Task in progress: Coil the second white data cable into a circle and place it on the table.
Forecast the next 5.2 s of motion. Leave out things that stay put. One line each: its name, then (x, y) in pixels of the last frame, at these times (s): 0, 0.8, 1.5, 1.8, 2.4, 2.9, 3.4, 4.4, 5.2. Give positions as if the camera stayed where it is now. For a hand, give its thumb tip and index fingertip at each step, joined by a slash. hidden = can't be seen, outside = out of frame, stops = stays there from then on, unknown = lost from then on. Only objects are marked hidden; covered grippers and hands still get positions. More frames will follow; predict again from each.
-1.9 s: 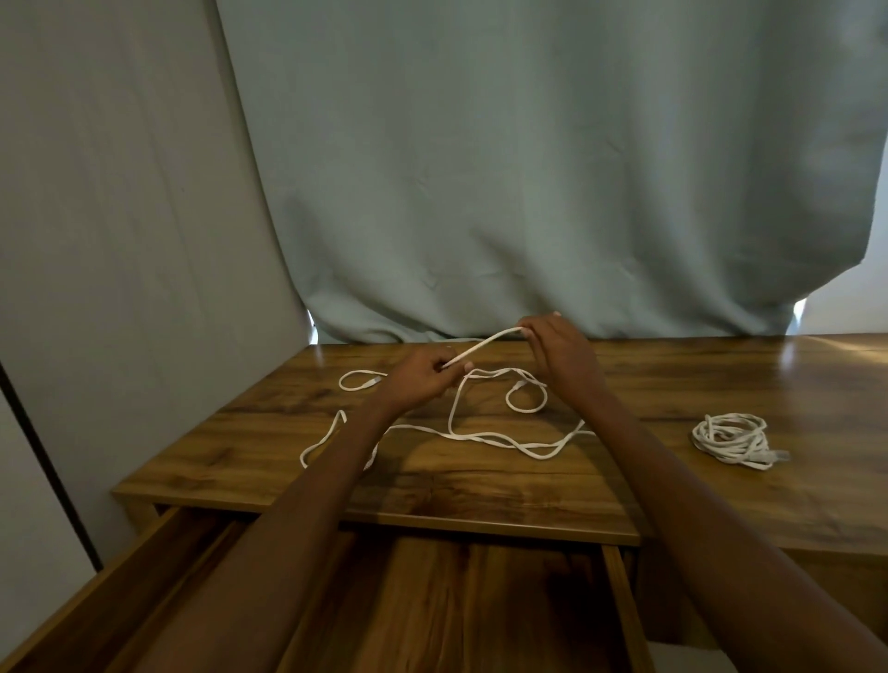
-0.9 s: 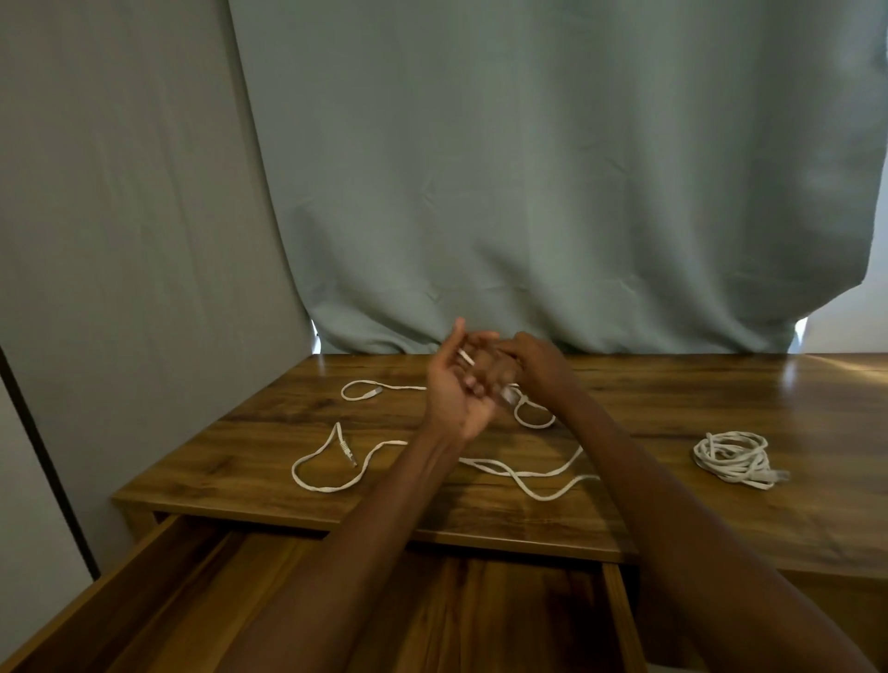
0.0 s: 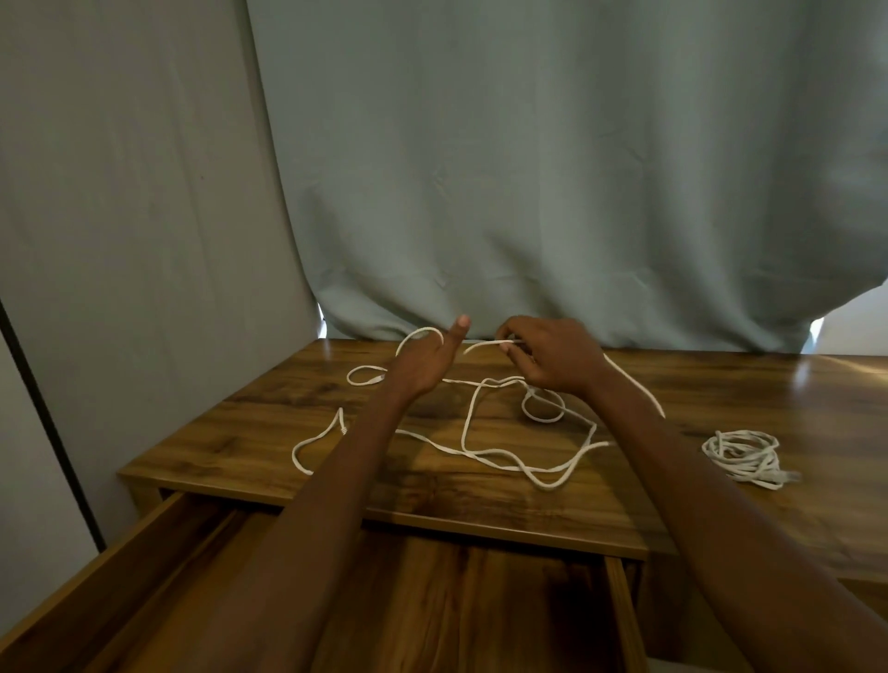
white data cable: (486, 382) (472, 349) (490, 330) (603, 296) (478, 337) (480, 351) (492, 330) (501, 265) (486, 267)
left hand: (466, 315)/(449, 371) (376, 259)/(415, 286) (470, 314)/(445, 373) (494, 313)/(461, 364) (434, 267)/(465, 281) (457, 304)/(450, 334) (490, 301)/(481, 368) (410, 248)/(418, 273) (410, 263)/(418, 276)
right hand: (506, 342)/(503, 337) (483, 360)/(483, 353) (519, 328)/(512, 314) (520, 333)/(503, 314) (503, 371)/(491, 354) (514, 359)/(501, 340) (532, 321)/(509, 291) (562, 277)/(561, 266) (559, 307)/(545, 283)

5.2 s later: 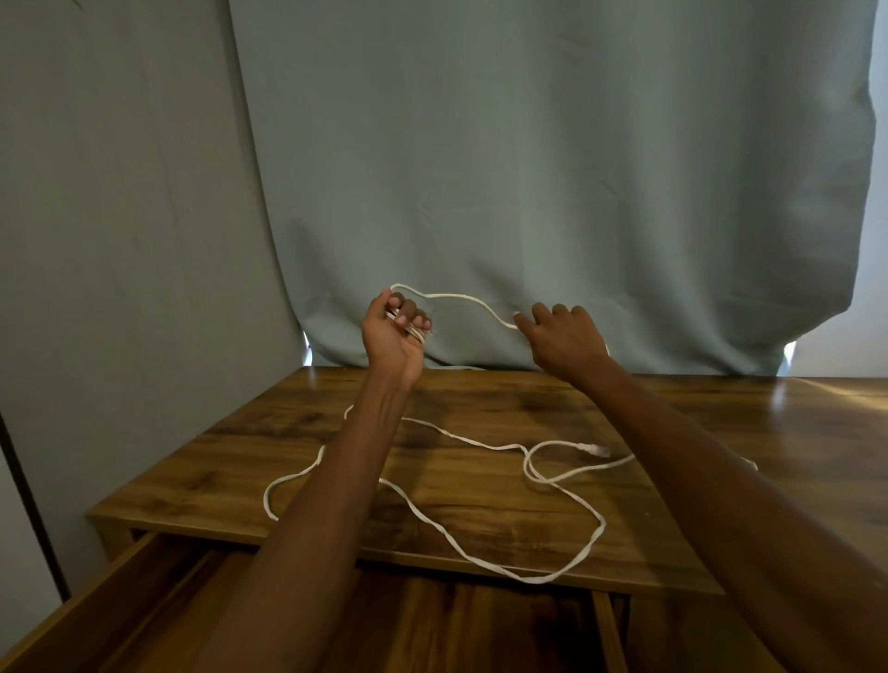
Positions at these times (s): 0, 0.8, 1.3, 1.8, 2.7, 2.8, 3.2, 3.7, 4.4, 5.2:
white data cable: (469, 298) (411, 339) (439, 343) (452, 319) (426, 312) (439, 334) (471, 360) (420, 306) (480, 350) (471, 355)
left hand: (394, 295)/(401, 308) (332, 274)/(340, 273) (421, 306)/(426, 345) (443, 306)/(436, 338) (442, 317)/(442, 344) (454, 327)/(447, 368) (475, 341)/(449, 363) (390, 269)/(411, 285) (510, 347)/(487, 385) (461, 356)/(459, 373)
right hand: (541, 336)/(527, 312) (482, 355)/(458, 346) (516, 320)/(493, 302) (527, 320)/(504, 285) (485, 360)/(488, 351) (495, 355)/(509, 350) (536, 340)/(535, 330) (487, 395)/(484, 387) (523, 348)/(517, 333) (476, 374)/(461, 343)

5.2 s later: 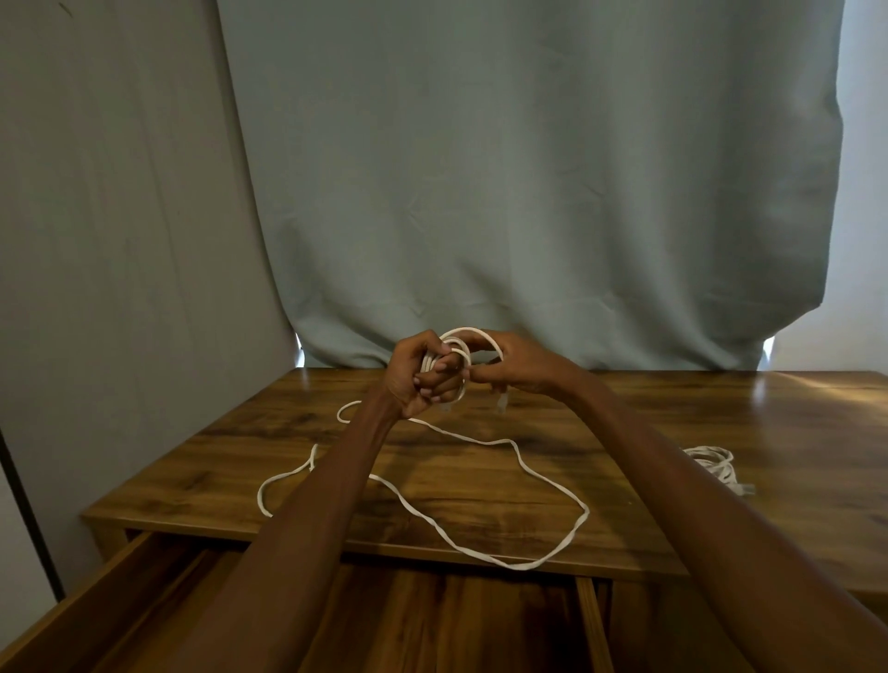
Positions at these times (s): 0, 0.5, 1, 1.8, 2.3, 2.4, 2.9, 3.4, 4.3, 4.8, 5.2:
white data cable: (458, 352) (453, 360) (468, 351) (480, 373) (479, 372) (476, 370) (476, 357) (487, 365) (483, 368) (487, 373) (488, 359)
left hand: (449, 354)/(447, 370) (455, 341)/(444, 367) (462, 335)/(460, 348) (474, 348)/(477, 375) (470, 347)/(482, 356) (469, 346)/(478, 352) (471, 341)/(468, 354) (483, 343)/(476, 358) (475, 346)/(477, 364) (478, 353)/(485, 369) (477, 340)/(477, 360)
right hand: (463, 371)/(448, 341) (462, 361)/(451, 354) (481, 351)/(475, 345) (507, 337)/(502, 336) (497, 355)/(486, 350) (493, 360)/(481, 357) (472, 375)/(487, 326) (501, 343)/(510, 351) (514, 339)/(506, 334) (504, 350)/(496, 348) (491, 364)/(488, 331)

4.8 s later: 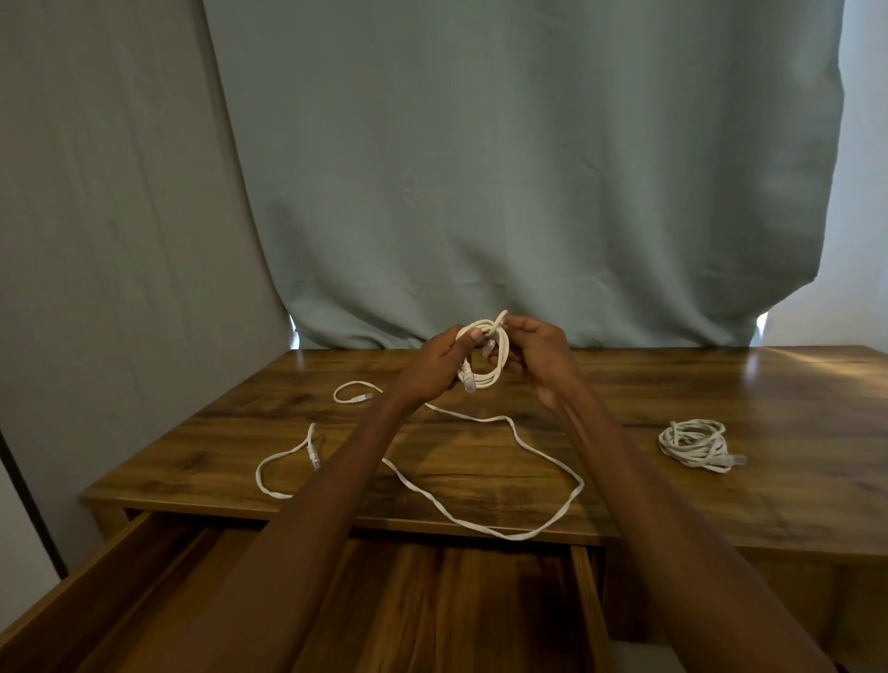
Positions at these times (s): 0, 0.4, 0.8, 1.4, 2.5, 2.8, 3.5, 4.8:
white data cable: (483, 350) (484, 335) (490, 340) (505, 346) (483, 345) (490, 334) (494, 351) (543, 380)
left hand: (474, 329)/(480, 346) (473, 317)/(473, 337) (481, 320)/(478, 342) (498, 326)/(491, 346) (474, 323)/(483, 338) (480, 314)/(495, 328) (482, 330)/(495, 339) (537, 357)/(536, 388)
right hand: (500, 326)/(492, 324) (486, 340)/(484, 307) (510, 328)/(513, 314) (549, 308)/(537, 312) (489, 356)/(481, 320) (482, 340)/(491, 307) (519, 332)/(503, 342) (542, 386)/(544, 348)

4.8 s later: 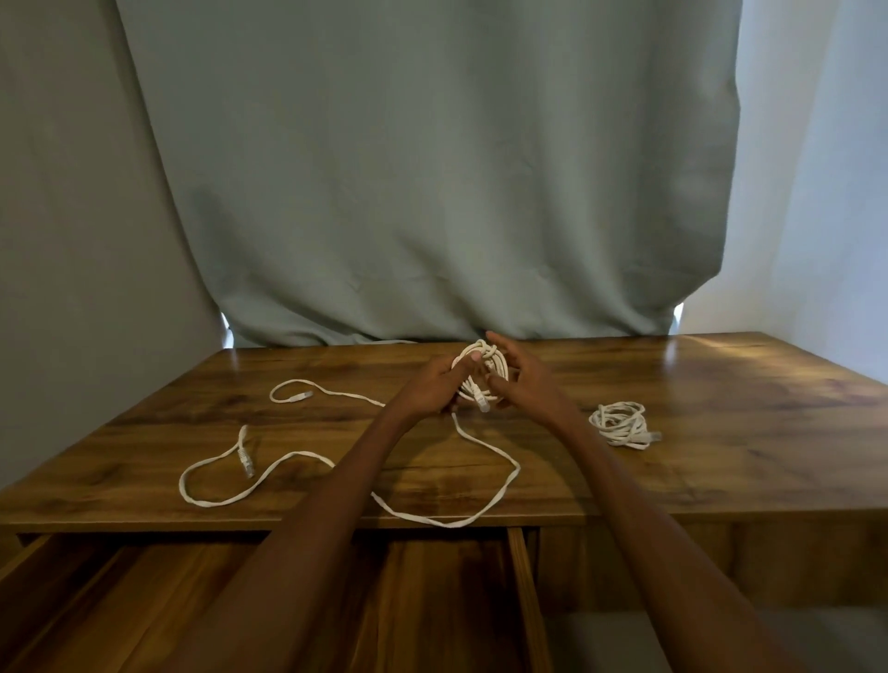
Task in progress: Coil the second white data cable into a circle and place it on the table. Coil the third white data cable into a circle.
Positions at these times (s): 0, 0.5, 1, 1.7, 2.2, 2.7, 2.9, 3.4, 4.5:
white data cable: (480, 370) (554, 397) stops
white twisted data cable: (512, 475) (512, 475) (512, 475) (512, 475) (512, 475) (530, 452) (535, 441) (526, 456) (458, 488)
left hand: (476, 349)/(476, 379) (545, 379)/(546, 393) (534, 390)/(528, 409) (462, 368)/(469, 385) (284, 394)/(300, 394) (244, 428)/(250, 424) (248, 401)/(264, 395) (226, 393)/(215, 380) (168, 337)/(167, 369)
right hand: (481, 377)/(483, 340) (563, 386)/(554, 373) (567, 387)/(567, 379) (523, 343)/(514, 346) (313, 475)/(321, 448) (369, 423)/(362, 426) (388, 413)/(386, 416) (258, 428)/(269, 399) (236, 408)/(235, 404)

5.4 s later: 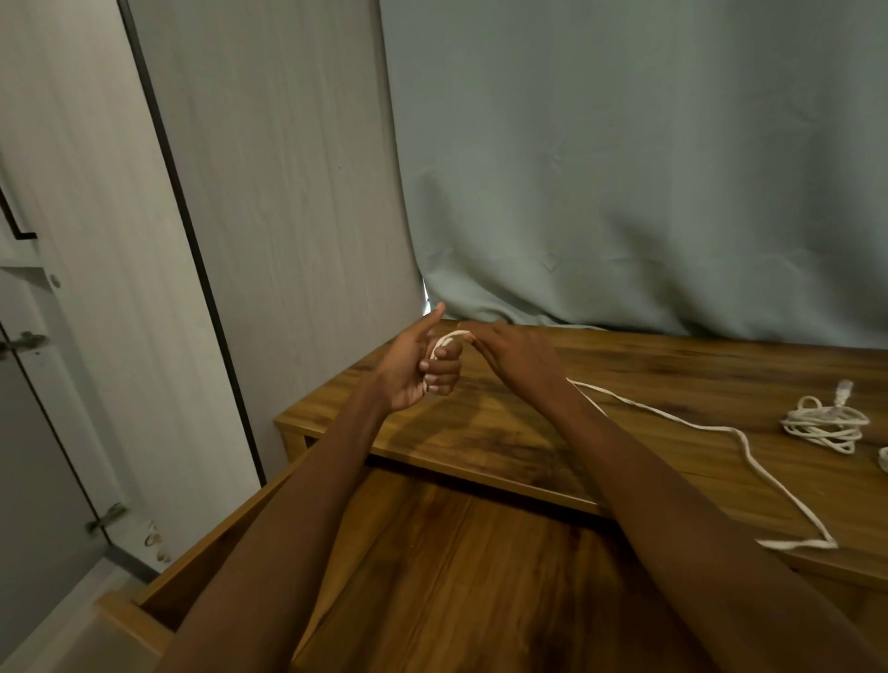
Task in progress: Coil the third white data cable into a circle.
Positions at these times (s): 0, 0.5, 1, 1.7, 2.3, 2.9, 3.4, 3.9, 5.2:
white twisted data cable: (741, 436) (623, 435) (479, 344) (455, 359) (479, 344) (433, 316) (488, 354) (473, 339) (472, 330)
left hand: (451, 310)/(439, 357) (376, 281)/(391, 298) (484, 319)/(462, 383) (416, 286)/(421, 298) (491, 305)/(472, 358) (402, 280)/(413, 292) (493, 313)/(473, 381) (473, 296)/(454, 321) (456, 288)/(441, 321)
right hand: (471, 336)/(468, 329) (452, 385)/(462, 382) (499, 334)/(512, 333) (488, 372)/(491, 372) (513, 328)/(505, 313) (494, 377)/(493, 381) (522, 343)/(527, 338) (512, 345)/(501, 334) (507, 368)/(498, 349)

